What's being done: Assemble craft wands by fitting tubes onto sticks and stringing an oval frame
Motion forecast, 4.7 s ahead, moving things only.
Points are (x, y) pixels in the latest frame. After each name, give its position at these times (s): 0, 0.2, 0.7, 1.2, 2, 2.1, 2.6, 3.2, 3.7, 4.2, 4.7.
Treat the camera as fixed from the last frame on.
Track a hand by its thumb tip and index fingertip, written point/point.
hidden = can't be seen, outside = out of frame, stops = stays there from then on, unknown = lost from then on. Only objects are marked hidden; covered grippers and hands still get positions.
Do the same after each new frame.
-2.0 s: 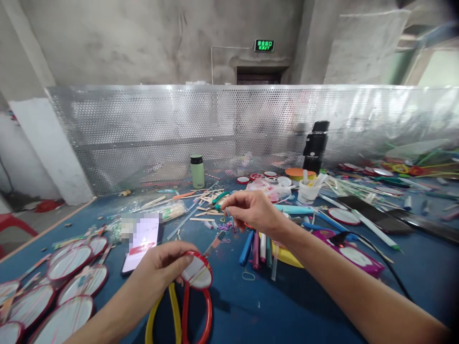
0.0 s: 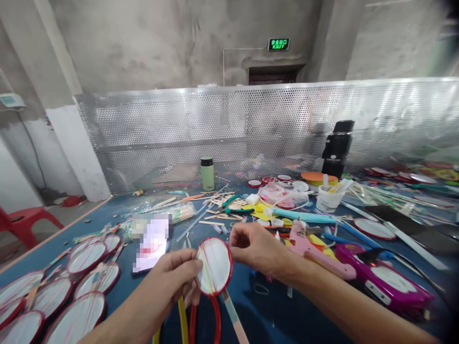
red-rimmed round lid with stick handle: (214, 267) (220, 281) (208, 265) (210, 269) (210, 266) (210, 267) (209, 273) (207, 278) (211, 285) (208, 311) (203, 308)
small light blue rubber band: hidden hidden hidden (228, 256) (226, 257) (226, 257) hidden hidden hidden (219, 262) (224, 255)
left hand: (209, 260)/(207, 278) (217, 267)/(218, 282) (209, 258)/(212, 261) (212, 262)/(215, 260) (212, 261)/(214, 257) (210, 257)/(214, 257) (214, 264)/(221, 255) (212, 268)/(217, 264) (215, 272)/(219, 273) (216, 290)/(215, 307) (215, 287)/(216, 298)
right hand: (227, 256)/(233, 253) (215, 271)/(222, 262) (226, 279)/(231, 269) (223, 265)/(223, 260) (224, 258)/(222, 253) (223, 256)/(220, 252) (212, 260)/(225, 270) (217, 279)/(224, 285) (221, 270)/(227, 280) (224, 250)/(219, 256) (242, 258)/(241, 274)

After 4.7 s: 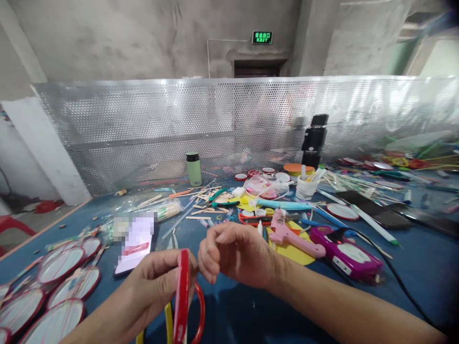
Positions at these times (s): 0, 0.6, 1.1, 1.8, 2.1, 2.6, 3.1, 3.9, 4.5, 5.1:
red-rimmed round lid with stick handle: (182, 296) (194, 261) (195, 268) (195, 268) (194, 263) (190, 258) (194, 264) (193, 260) (176, 242) (173, 240)
small light blue rubber band: (207, 245) (213, 234) hidden hidden hidden hidden hidden hidden hidden hidden
left hand: (194, 275)/(196, 286) (190, 248)/(188, 268) (192, 257)/(182, 274) (194, 256)/(189, 268) (191, 252)/(183, 266) (186, 249)/(181, 265) (190, 252)/(182, 271) (188, 251)/(182, 268) (169, 240)/(171, 251) (166, 235)/(168, 249)
right hand: (220, 246)/(219, 260) (208, 256)/(197, 228) (199, 287)/(188, 246) (194, 284)/(189, 258) (194, 306)/(187, 248) (180, 289)/(186, 261) (186, 288)/(178, 240) (187, 268)/(183, 255) (193, 259)/(191, 241) (200, 273)/(187, 270)

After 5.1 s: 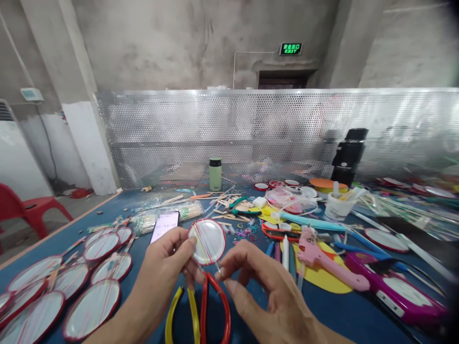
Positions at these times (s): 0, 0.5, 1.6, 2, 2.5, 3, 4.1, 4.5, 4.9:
red-rimmed round lid with stick handle: (207, 242) (206, 240) (201, 234) (213, 243) (217, 247) (215, 245) stops
left hand: (200, 236)/(201, 250) (199, 235)/(198, 251) (195, 230)/(194, 243) (209, 240)/(204, 254) (215, 245)/(207, 258) (212, 241)/(207, 254) (205, 241)/(205, 257) (203, 240)/(204, 254) (207, 242)/(204, 258)
right hand: (235, 281)/(224, 274) (242, 277)/(226, 283) (245, 293)/(224, 290) (233, 255)/(224, 259) (231, 254)/(227, 261) (232, 268)/(232, 274) (232, 279)/(227, 289) (233, 272)/(226, 284) (238, 266)/(229, 267)

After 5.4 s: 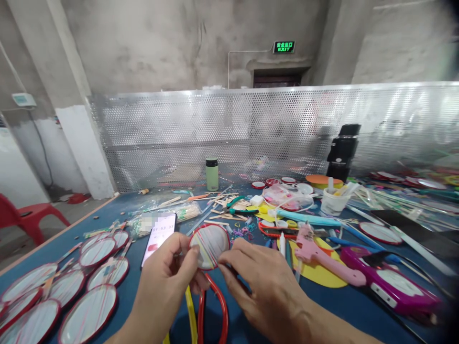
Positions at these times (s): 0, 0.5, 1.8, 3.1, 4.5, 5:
red-rimmed round lid with stick handle: (210, 247) (214, 251) (212, 250) (219, 256) (219, 261) (228, 262)
left hand: (204, 247)/(200, 260) (208, 255)/(200, 272) (209, 250)/(203, 261) (212, 251)/(209, 266) (216, 253)/(218, 244) (225, 266)/(219, 246)
right hand: (224, 268)/(222, 276) (234, 266)/(229, 274) (237, 269)/(231, 278) (231, 245)/(227, 251) (263, 212)/(265, 227) (252, 236)/(253, 247)

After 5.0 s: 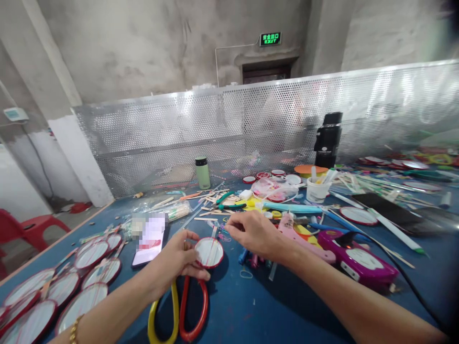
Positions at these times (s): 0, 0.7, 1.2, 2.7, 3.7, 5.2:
red-rimmed round lid with stick handle: (209, 252) (203, 231) (215, 230) (226, 272) stops
scissors with red and yellow handles: (180, 294) (180, 294) (180, 294) (178, 278) (175, 242) (213, 209)
green-handled cutting pliers: (227, 200) (227, 200) (227, 200) (227, 200) (222, 202) (257, 231)
left hand: (205, 256)/(201, 239) (207, 238)/(206, 225) (187, 236)/(185, 234) (155, 290)/(162, 292) (170, 237)/(170, 231) (186, 208)/(186, 213)
right hand: (230, 227)/(232, 236) (216, 231)/(203, 218) (204, 248)/(212, 228) (225, 215)/(227, 211) (236, 205)/(223, 197) (258, 217)/(235, 240)

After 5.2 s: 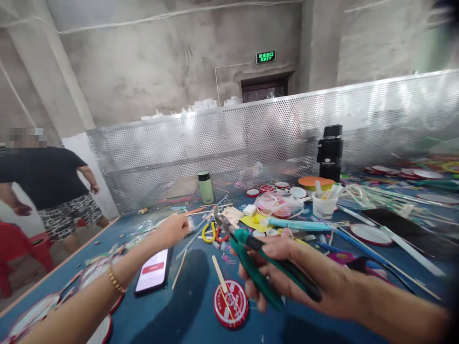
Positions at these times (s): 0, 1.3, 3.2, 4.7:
green-handled cutting pliers: (260, 260) (263, 242) (224, 254) (226, 274)
thin wooden stick: hidden hidden (197, 235) (210, 256)
left hand: (188, 228)/(188, 233) (200, 237)/(198, 229) (195, 246)/(198, 247) (209, 264)/(205, 283)
right hand: (261, 246)/(237, 270) (264, 242)/(252, 233) (246, 293)/(225, 274) (243, 297)/(220, 252)

